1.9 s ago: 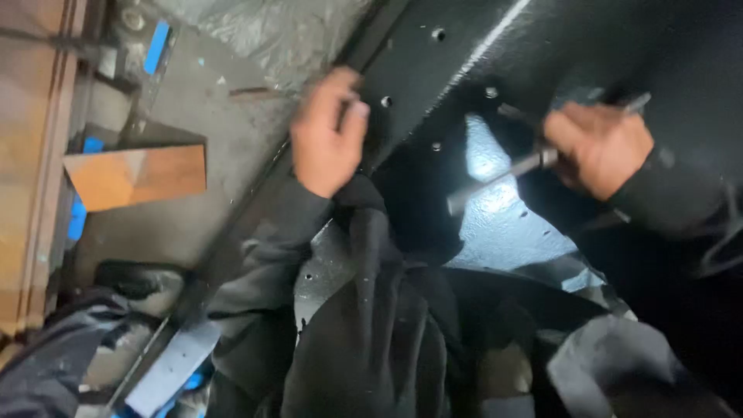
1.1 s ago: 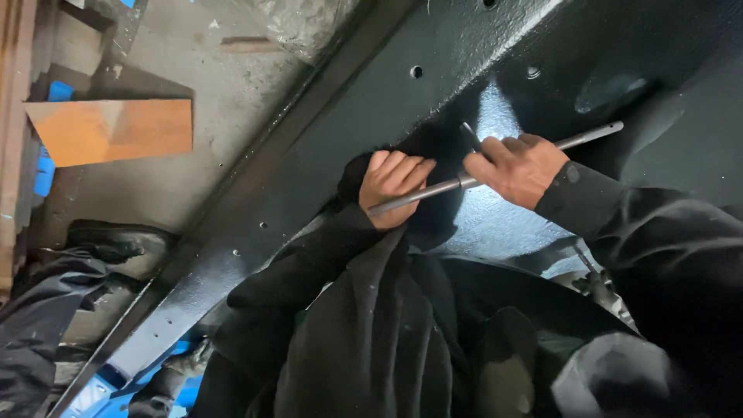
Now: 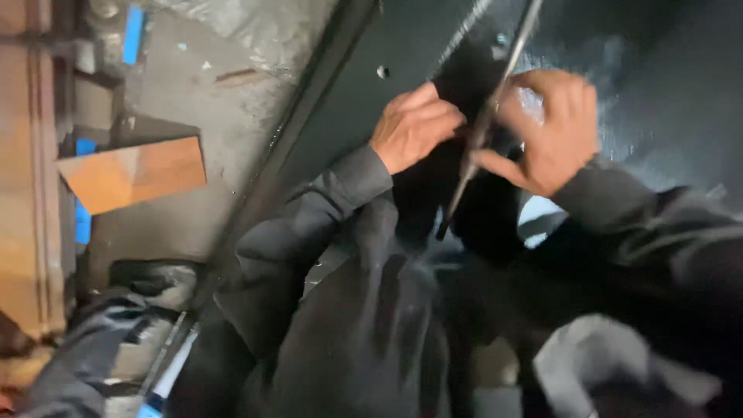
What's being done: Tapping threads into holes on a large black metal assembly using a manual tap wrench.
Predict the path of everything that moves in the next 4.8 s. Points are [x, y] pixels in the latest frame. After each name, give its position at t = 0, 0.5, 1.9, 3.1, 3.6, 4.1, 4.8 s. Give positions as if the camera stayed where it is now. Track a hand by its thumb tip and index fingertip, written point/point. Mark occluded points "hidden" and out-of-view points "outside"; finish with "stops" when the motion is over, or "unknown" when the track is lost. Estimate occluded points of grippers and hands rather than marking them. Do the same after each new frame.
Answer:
steel tap wrench with tap: [483, 122] [482, 123] [477, 132] [477, 135] [491, 122] [472, 120] [466, 129]
left hand: [452, 131]/[460, 124] [379, 123]/[380, 99] [421, 186]/[412, 187] [468, 222]/[467, 202] [501, 135]/[495, 128] [440, 192]/[434, 165] [503, 24]/[481, 1]
right hand: [481, 127]/[531, 53] [470, 124]/[443, 122] [478, 123]/[452, 119] unknown

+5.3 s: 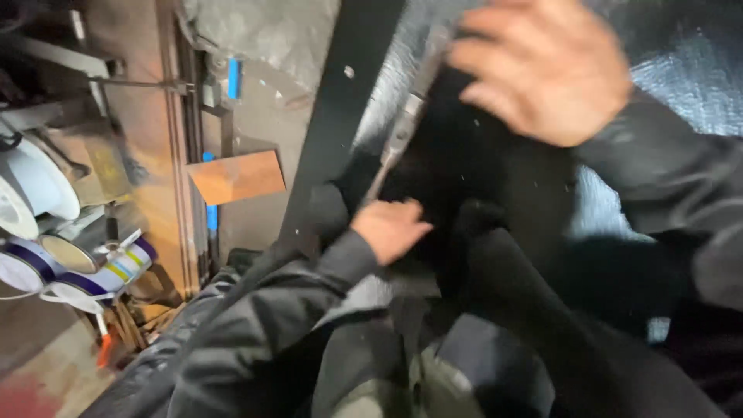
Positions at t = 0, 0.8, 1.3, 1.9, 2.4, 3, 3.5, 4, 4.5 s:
steel tap wrench with tap: [402, 131] [414, 142] [421, 170] [453, 155] [432, 150] [422, 138] [384, 125] [427, 119] [403, 123]
left hand: [421, 231]/[414, 217] [524, 249]/[498, 227] [322, 127]/[316, 103] [607, 118]/[591, 67] unknown
right hand: [474, 101]/[460, 57] [354, 140]/[340, 93] [450, 215]/[478, 193] [368, 213]/[379, 225] [478, 214]/[493, 228] [406, 232]/[410, 225] [389, 130]/[368, 107] [469, 136]/[473, 109] [390, 145]/[376, 134]

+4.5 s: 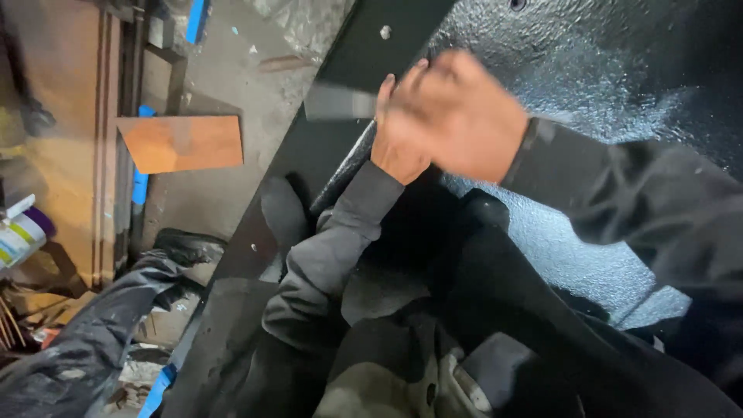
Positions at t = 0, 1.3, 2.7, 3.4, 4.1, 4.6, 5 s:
steel tap wrench with tap: [441, 108] [501, 185] [528, 206] [516, 216] [593, 2] [604, 8] [542, 7]
left hand: [439, 127]/[440, 97] [415, 87]/[400, 56] [402, 9]/[399, 2] [439, 113]/[452, 94] [461, 75]/[428, 25] [448, 74]/[416, 28] [506, 97]/[494, 55]
right hand: [420, 133]/[408, 119] [487, 193]/[481, 174] [516, 218]/[513, 192] [507, 231]/[500, 204] [574, 37]/[602, 3] [659, 13]/outside [549, 32]/[553, 22]

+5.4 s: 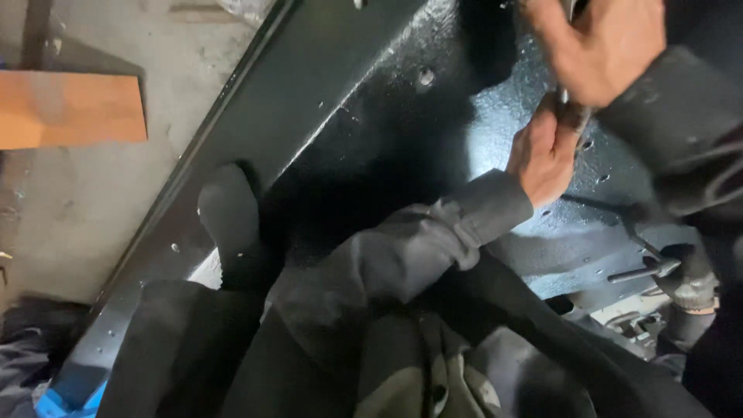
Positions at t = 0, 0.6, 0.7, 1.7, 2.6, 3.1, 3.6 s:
steel tap wrench with tap: [575, 52] [605, 52] [621, 57] [598, 37] [613, 35] [600, 47] [586, 60]
left hand: [585, 113]/[579, 101] [541, 137]/[535, 143] [486, 122]/[497, 126] [435, 50]/[422, 9] [440, 43]/outside [437, 43]/[425, 1] [436, 49]/[427, 7]
right hand: [579, 29]/[579, 26] [648, 234]/[651, 226] [654, 142]/[660, 129] outside/[594, 18] [621, 23]/[619, 38] unknown

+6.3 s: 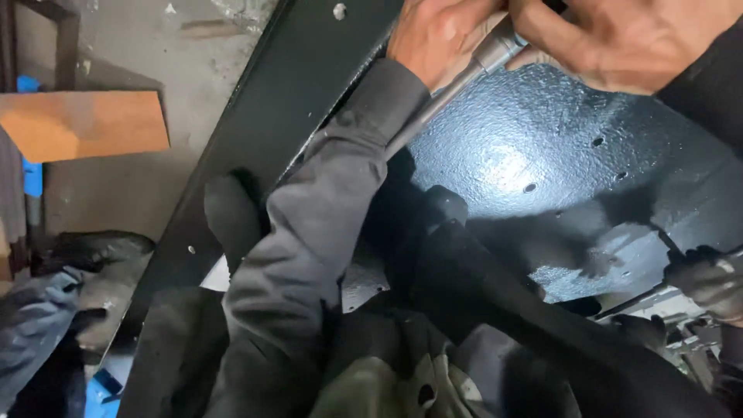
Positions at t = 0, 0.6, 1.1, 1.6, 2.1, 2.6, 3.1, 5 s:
steel tap wrench with tap: [519, 29] hidden hidden hidden [553, 5] outside outside outside

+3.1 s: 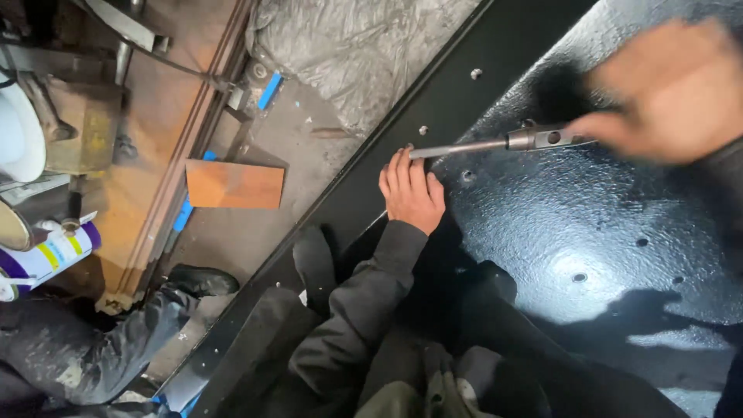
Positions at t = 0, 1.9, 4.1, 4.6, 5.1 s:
steel tap wrench with tap: [551, 137] [523, 139] [498, 165] [479, 144] [514, 140]
left hand: [432, 175]/[419, 153] [483, 185]/[474, 137] outside [478, 5]/[466, 18] [425, 197]/[430, 207]
right hand: [570, 146]/[597, 107] [667, 132]/[666, 132] [454, 205]/[454, 213] [474, 192]/[480, 226] [507, 161]/[523, 169]

